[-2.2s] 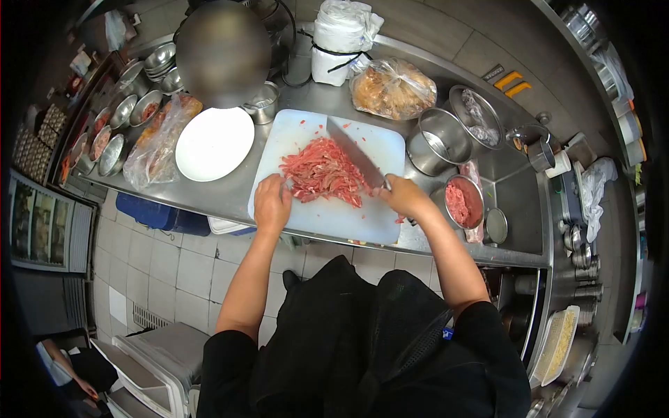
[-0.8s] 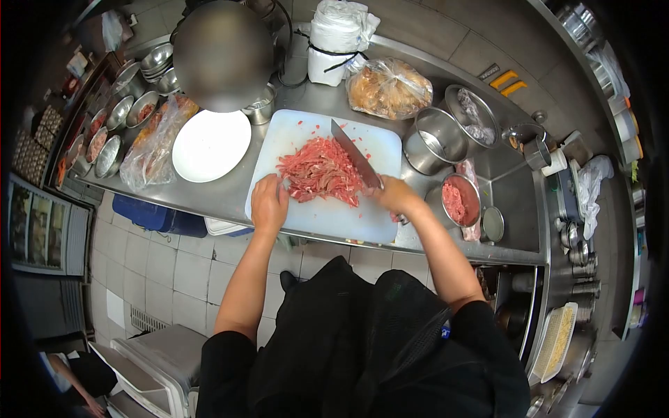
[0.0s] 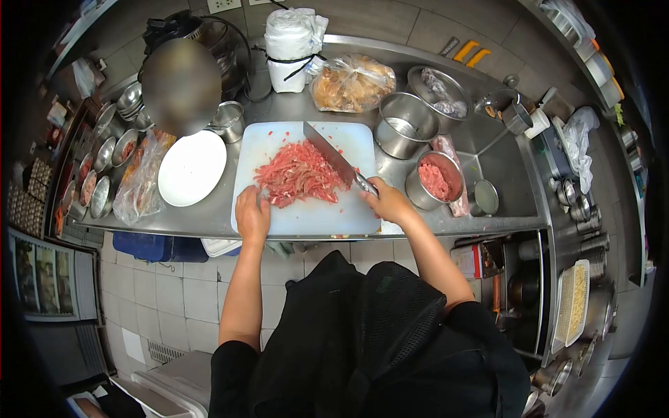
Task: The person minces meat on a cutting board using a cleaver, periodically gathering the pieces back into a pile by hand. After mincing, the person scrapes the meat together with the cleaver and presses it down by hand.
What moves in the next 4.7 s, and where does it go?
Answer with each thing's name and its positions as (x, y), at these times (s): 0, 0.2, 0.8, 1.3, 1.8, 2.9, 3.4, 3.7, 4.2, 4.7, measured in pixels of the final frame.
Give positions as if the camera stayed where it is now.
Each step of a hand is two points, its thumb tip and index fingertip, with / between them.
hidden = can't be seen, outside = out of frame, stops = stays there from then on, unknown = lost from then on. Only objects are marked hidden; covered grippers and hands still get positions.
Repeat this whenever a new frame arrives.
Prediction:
steel cleaver: (337, 160) (337, 160) (341, 152) (339, 151) (338, 138) (342, 169) (363, 166) (345, 121) (320, 150) (316, 163)
left hand: (262, 199)/(258, 190) (263, 199)/(258, 190) (368, 219)/(366, 211) (334, 178)/(332, 177) (258, 188)/(252, 187) (314, 198)/(314, 192) (325, 177)/(328, 167) (312, 176)/(306, 163) (278, 181)/(273, 172) (260, 192)/(255, 186)
right hand: (360, 196)/(366, 184) (361, 192)/(368, 181) (358, 172)/(371, 177) (363, 178)/(368, 173) (355, 180)/(361, 167) (354, 198)/(353, 196) (374, 202)/(374, 201) (359, 176)/(365, 170) (335, 190)/(339, 179) (335, 194)/(337, 185)

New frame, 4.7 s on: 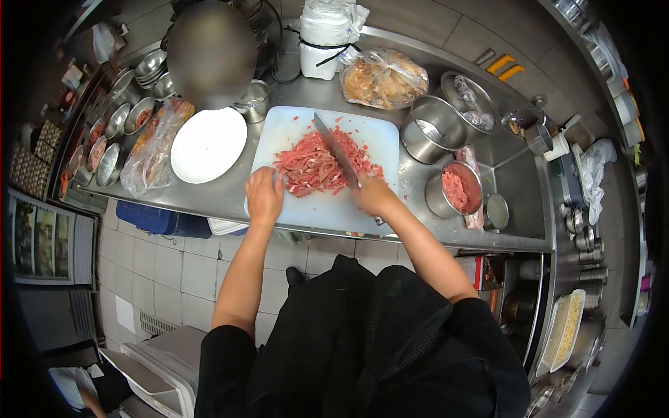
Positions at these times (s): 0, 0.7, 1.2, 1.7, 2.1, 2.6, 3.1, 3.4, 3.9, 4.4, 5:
steel cleaver: (341, 156) (351, 157) (363, 151) (352, 155) (365, 150) (349, 158) (347, 141) (324, 103) (330, 146) (333, 150) (344, 150)
right hand: (356, 190)/(359, 181) (365, 191)/(368, 184) (378, 182)/(381, 178) (371, 186)/(374, 176) (377, 182)/(380, 173) (367, 187)/(370, 180) (361, 166)/(364, 158) (343, 148)/(346, 138) (346, 171)/(347, 161) (356, 176)/(361, 171) (363, 181)/(367, 176)

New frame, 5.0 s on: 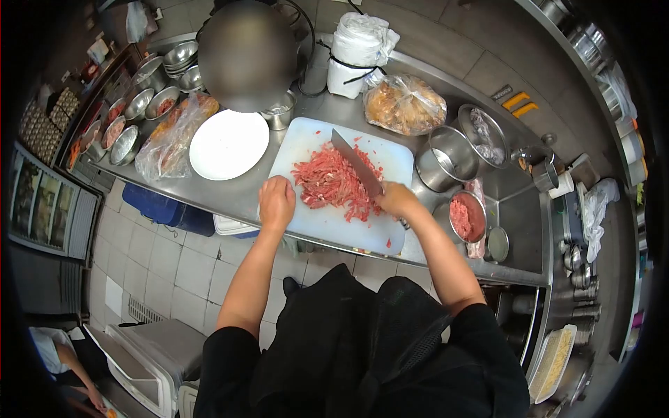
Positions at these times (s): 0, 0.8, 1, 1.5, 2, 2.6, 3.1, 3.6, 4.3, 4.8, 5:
steel cleaver: (362, 169) (360, 146) (348, 169) (340, 165) (342, 164) (347, 172) (348, 161) (356, 163) (358, 170) (394, 169) (412, 185)
right hand: (377, 201)/(380, 197) (375, 183)/(379, 181) (367, 200)/(370, 199) (363, 195)/(362, 190) (366, 193)/(368, 190) (371, 197)/(372, 196) (370, 196)/(371, 192) (377, 194)/(380, 192) (375, 202)/(378, 201) (403, 196)/(407, 189) (417, 213)/(418, 211)

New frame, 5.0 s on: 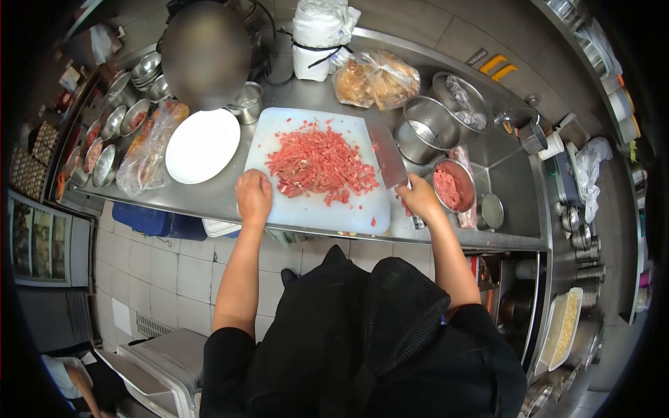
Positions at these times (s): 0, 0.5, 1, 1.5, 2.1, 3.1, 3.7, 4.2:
steel cleaver: (390, 160) (395, 182) (395, 186) (377, 182) (377, 181) (378, 179) (329, 95) (322, 117)
left hand: (264, 180)/(263, 177) (336, 210)/(335, 203) (353, 189)/(354, 187) (340, 183)/(319, 144) (326, 175)/(301, 144) (333, 166)/(316, 142) (292, 169)/(287, 162) (294, 173)/(289, 166)
right hand: (398, 188)/(400, 185) (395, 215)/(397, 214) (397, 220)/(399, 220) (381, 214)/(381, 214) (380, 215)/(381, 216) (381, 214)/(381, 215) (350, 146)/(357, 140) (344, 162)/(348, 153)

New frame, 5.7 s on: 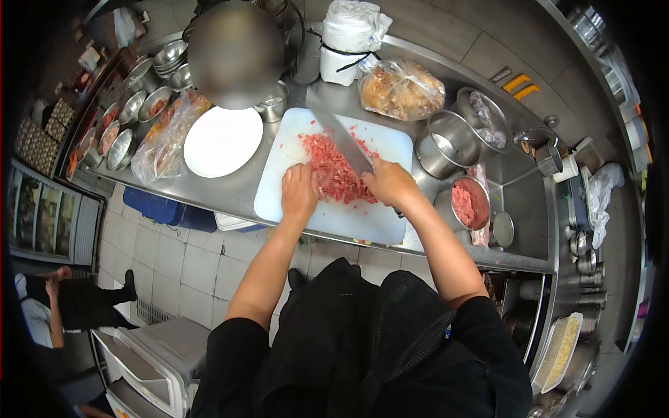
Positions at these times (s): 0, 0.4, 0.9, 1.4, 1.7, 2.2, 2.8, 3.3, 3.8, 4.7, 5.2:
steel cleaver: (348, 146) (349, 138) (353, 160) (357, 160) (356, 154) (343, 162) (333, 161) (336, 142) (334, 169) (337, 164) (345, 165)
left hand: (314, 176)/(310, 170) (312, 175)/(309, 168) (314, 175)/(309, 170) (314, 175)/(310, 169) (313, 176)/(309, 168) (313, 174)/(308, 166) (301, 192)/(295, 183) stops
right hand: (368, 181)/(371, 177) (367, 179)/(370, 176) (371, 187)/(379, 185) (374, 186)/(380, 186) (373, 177)/(377, 176) (362, 189)/(365, 184) (353, 186)/(359, 179) (361, 176)/(367, 169) (355, 195)/(361, 190) (361, 187)/(368, 182) (364, 191)/(372, 190)

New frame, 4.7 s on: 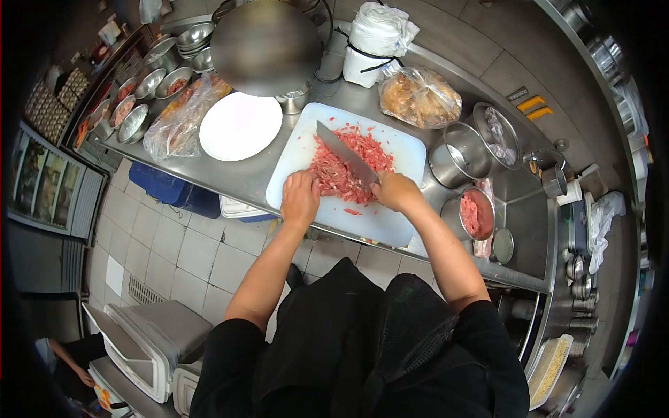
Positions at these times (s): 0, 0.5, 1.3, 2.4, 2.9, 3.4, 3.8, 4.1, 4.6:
steel cleaver: (353, 161) (361, 164) (384, 165) (348, 154) (337, 164) (340, 162) (344, 161) (353, 159) (369, 144)
left hand: (316, 182)/(311, 175) (317, 183)/(313, 176) (364, 211)/(370, 203) (325, 175)/(321, 171) (309, 177)/(306, 174) stops
right hand: (375, 186)/(381, 182) (377, 191)/(384, 191) (390, 195)/(393, 195) (365, 183)/(370, 178) (355, 188)/(362, 186) (357, 184)/(365, 183) (365, 189)/(371, 189) (369, 181)/(376, 184) (380, 177)/(386, 181)

